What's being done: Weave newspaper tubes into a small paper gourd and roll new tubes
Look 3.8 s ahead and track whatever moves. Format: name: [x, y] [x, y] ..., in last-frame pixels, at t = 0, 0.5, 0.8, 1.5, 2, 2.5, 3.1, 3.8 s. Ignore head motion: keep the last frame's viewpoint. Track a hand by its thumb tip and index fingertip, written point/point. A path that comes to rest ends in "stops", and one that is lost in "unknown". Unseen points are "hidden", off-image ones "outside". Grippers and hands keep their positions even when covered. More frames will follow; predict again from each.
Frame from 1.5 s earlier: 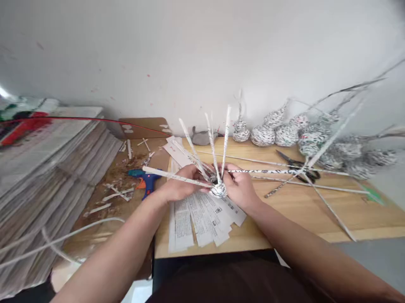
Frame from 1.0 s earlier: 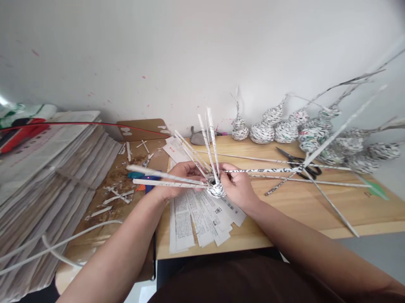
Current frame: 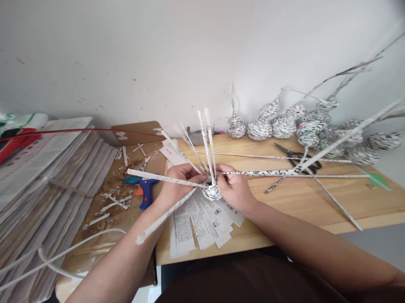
right hand: [217, 173]/[209, 167] [219, 173]/[210, 166] [218, 174]/[209, 169] [217, 170]/[213, 169] [215, 173]/[213, 174] [213, 172]/[216, 175] [213, 167]/[214, 170] [228, 157]/[218, 157]

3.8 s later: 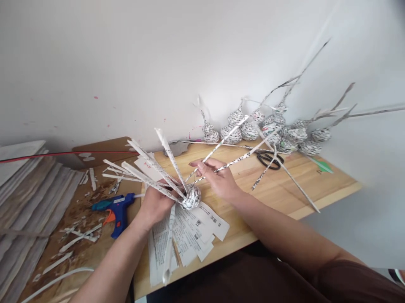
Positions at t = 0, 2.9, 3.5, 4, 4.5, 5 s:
partly woven newspaper gourd with spokes: [191, 198] [181, 216] [181, 207] [181, 201] [172, 190] [181, 199]
woven newspaper gourd with long forked tails: [272, 132] [278, 117] [275, 119] [270, 122] stops
left hand: [182, 189]/[184, 189] [176, 195]/[175, 195] unknown
right hand: [198, 166]/[190, 166] [274, 110]/[272, 111] [270, 112]/[265, 113] [186, 183]/[181, 184] [190, 167]/[185, 166] [178, 190]/[178, 186]

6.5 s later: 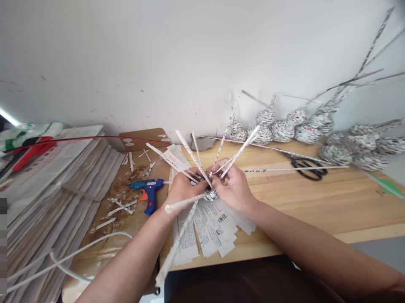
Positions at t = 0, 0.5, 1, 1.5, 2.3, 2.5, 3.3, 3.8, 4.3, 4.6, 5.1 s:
right hand: [213, 177]/[213, 172] [212, 170]/[213, 170] [214, 169]/[214, 172] [211, 172]/[209, 174] [215, 178]/[208, 173] [211, 186]/[208, 183] [216, 182]/[212, 180] [216, 177]/[208, 168] [217, 185]/[204, 178] [215, 176]/[211, 177] [217, 164]/[213, 167]

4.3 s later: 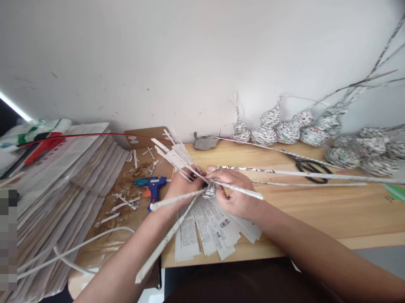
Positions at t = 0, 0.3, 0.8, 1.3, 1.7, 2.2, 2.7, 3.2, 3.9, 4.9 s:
partly woven newspaper gourd with spokes: [209, 190] [210, 188] [214, 192] [214, 193] [216, 195] [216, 198] [217, 202] [220, 202] [213, 187] [210, 190]
left hand: [205, 177]/[206, 176] [205, 176]/[206, 174] [207, 181]/[210, 177] [209, 181]/[212, 178] [209, 182]/[215, 187] [207, 186]/[211, 187] [210, 186]/[212, 189] unknown
right hand: [220, 184]/[208, 177] [218, 175]/[214, 177] [221, 164]/[216, 166] [215, 169]/[218, 171] [215, 170]/[220, 174] [213, 174]/[219, 177] [214, 173]/[220, 175] [215, 179]/[213, 182] [217, 173]/[216, 176] [214, 179]/[212, 176]

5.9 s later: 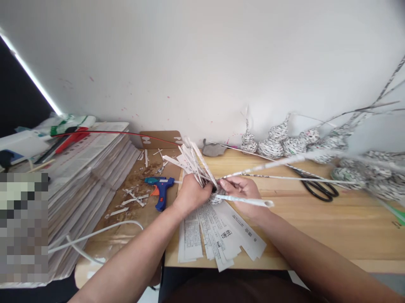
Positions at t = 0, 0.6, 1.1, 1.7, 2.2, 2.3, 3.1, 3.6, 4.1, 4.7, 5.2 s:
partly woven newspaper gourd with spokes: [216, 196] [216, 196] [216, 198] [221, 201] [223, 204] [224, 204] [219, 193] [221, 196] [226, 189] [223, 197] [224, 196]
left hand: [208, 182]/[215, 180] [211, 183]/[216, 181] [211, 184]/[216, 181] [215, 188]/[223, 188] [215, 189]/[225, 191] [217, 188]/[226, 190] [212, 179]/[214, 175] [219, 183]/[218, 180] [220, 182]/[221, 181] [224, 186]/[220, 181] [220, 181]/[218, 181]
right hand: [220, 184]/[217, 186] [222, 184]/[225, 185] [222, 179]/[224, 179] [226, 174]/[226, 182] [225, 176]/[229, 180] [226, 176]/[229, 179] [220, 184]/[218, 175] [223, 179]/[220, 180] [228, 175]/[227, 177] [223, 183]/[221, 182] [222, 181]/[225, 181]

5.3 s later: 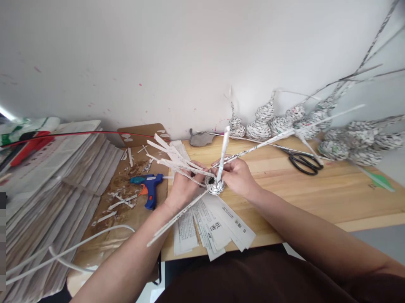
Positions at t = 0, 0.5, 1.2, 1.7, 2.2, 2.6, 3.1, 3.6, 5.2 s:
partly woven newspaper gourd with spokes: [215, 185] [214, 186] [210, 187] [210, 187] [205, 182] [209, 186] [208, 187] [211, 186] [218, 196]
left hand: [208, 171]/[206, 171] [208, 173]/[203, 174] [205, 174]/[203, 173] [205, 174]/[205, 167] [202, 170]/[204, 167] [206, 172]/[206, 168] [208, 167]/[207, 164] [210, 175]/[207, 171] [218, 182]/[213, 179]
right hand: [210, 171]/[214, 168] [210, 173]/[216, 168] [210, 174]/[211, 172] [209, 174]/[209, 176] [214, 173]/[213, 183] [213, 173]/[212, 174] [213, 173]/[211, 177] [216, 164]/[213, 160] [214, 172]/[216, 177]

